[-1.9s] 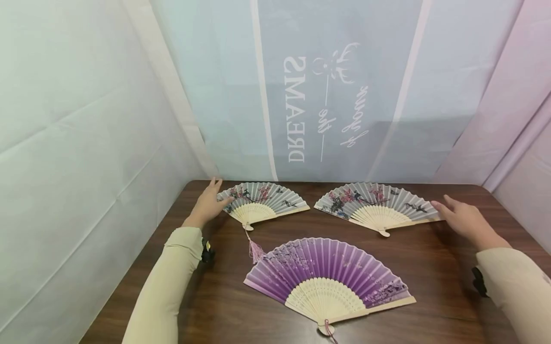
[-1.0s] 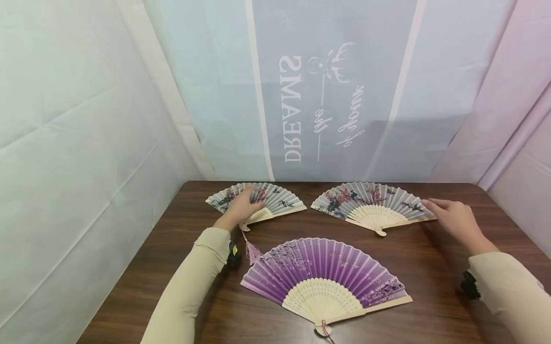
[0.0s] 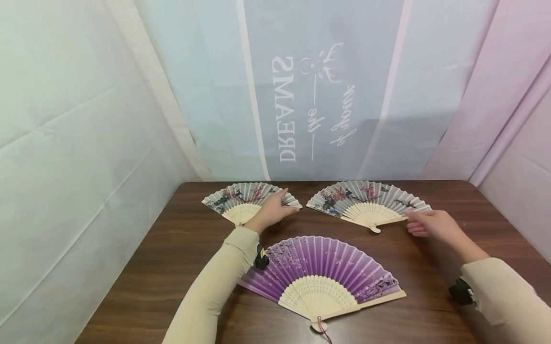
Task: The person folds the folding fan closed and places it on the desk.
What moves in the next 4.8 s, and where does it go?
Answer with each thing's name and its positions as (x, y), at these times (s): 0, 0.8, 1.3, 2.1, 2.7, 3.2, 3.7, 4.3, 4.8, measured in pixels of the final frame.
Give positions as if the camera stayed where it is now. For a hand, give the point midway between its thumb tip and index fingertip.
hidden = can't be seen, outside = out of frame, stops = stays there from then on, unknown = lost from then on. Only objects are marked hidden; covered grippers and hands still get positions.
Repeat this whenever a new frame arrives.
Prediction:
gray floral folding fan: (368, 203) (368, 203) (368, 203) (370, 204) (354, 201) (340, 200) (331, 202) (329, 204) (328, 206)
left hand: (296, 198) (312, 202) (316, 204) (316, 203) (288, 202) (291, 211) (296, 216) stops
right hand: (415, 217) (403, 223) (395, 220) (396, 220) (376, 224) (365, 225) (359, 226) (354, 228) (351, 228)

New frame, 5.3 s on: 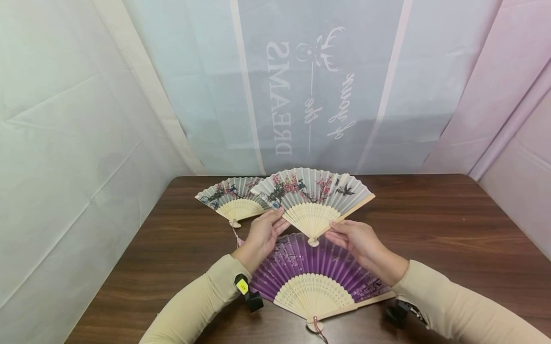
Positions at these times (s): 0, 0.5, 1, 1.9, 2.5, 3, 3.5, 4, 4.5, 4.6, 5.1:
gray floral folding fan: (313, 202) (313, 203) (313, 204) (313, 207) (313, 206) (313, 207) (313, 210) (313, 211) stops
left hand: (284, 211) (287, 211) (292, 211) (289, 212) (293, 212) (296, 213) (299, 214) (303, 216) stops
right hand: (336, 227) (335, 226) (335, 228) (331, 230) (331, 230) (330, 232) (329, 234) (327, 237) (325, 239) stops

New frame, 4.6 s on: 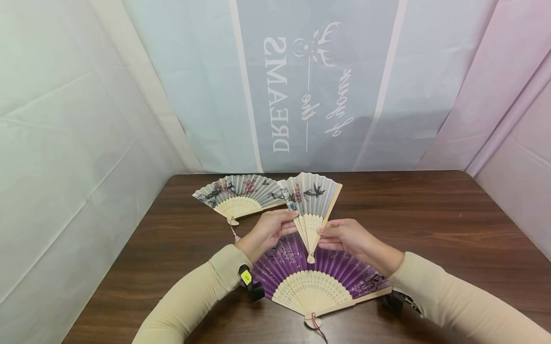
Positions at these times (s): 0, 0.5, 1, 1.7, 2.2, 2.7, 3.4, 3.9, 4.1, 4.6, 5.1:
left hand: (302, 214) (303, 215) (304, 214) (307, 215) (310, 218) (310, 220) (313, 222) (314, 222) (314, 223) (316, 223) (320, 218)

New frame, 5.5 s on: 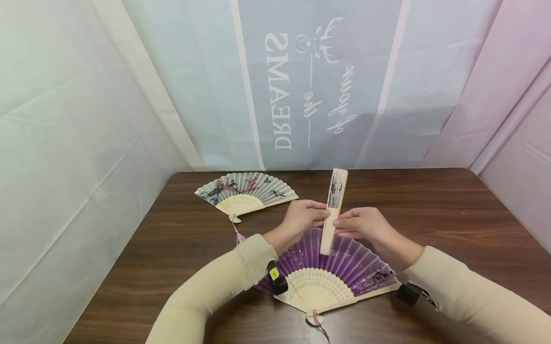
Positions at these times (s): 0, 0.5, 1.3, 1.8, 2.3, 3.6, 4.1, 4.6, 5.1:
gray floral folding fan: (333, 209) (351, 205) (364, 201) (366, 201) stops
left hand: (335, 212) (356, 209) (369, 206) (371, 206) (372, 206) (279, 213) (236, 245) (230, 265) (231, 272)
right hand: (340, 224) (360, 216) (373, 212) stops

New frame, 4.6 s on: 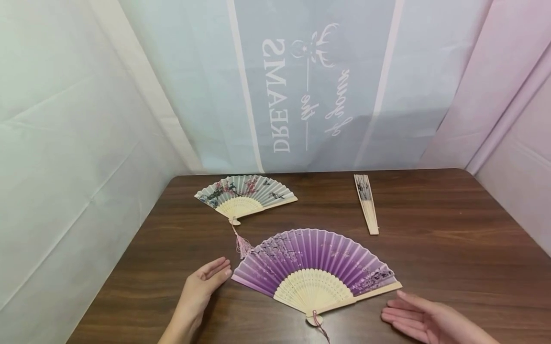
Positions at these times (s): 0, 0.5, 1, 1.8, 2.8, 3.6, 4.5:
purple folding fan: (313, 269) (313, 269) (313, 269) (316, 272) (316, 257) (310, 234) (306, 212)
left hand: (230, 267) (231, 273) (233, 275) (232, 276) (239, 274) (264, 254) (265, 228)
right hand: (404, 301) (372, 305) (362, 302) (361, 304) (364, 293) (357, 269) (349, 241)

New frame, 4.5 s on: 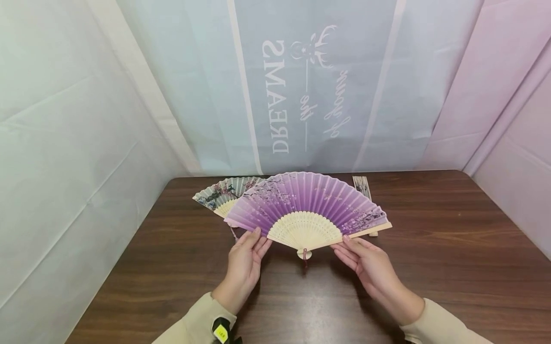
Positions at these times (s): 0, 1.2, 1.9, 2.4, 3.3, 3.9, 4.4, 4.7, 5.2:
left hand: (264, 228) (271, 219) (273, 217) (275, 215) (278, 213) (280, 213) (285, 211) stops
right hand: (350, 241) (349, 226) (349, 224) stops

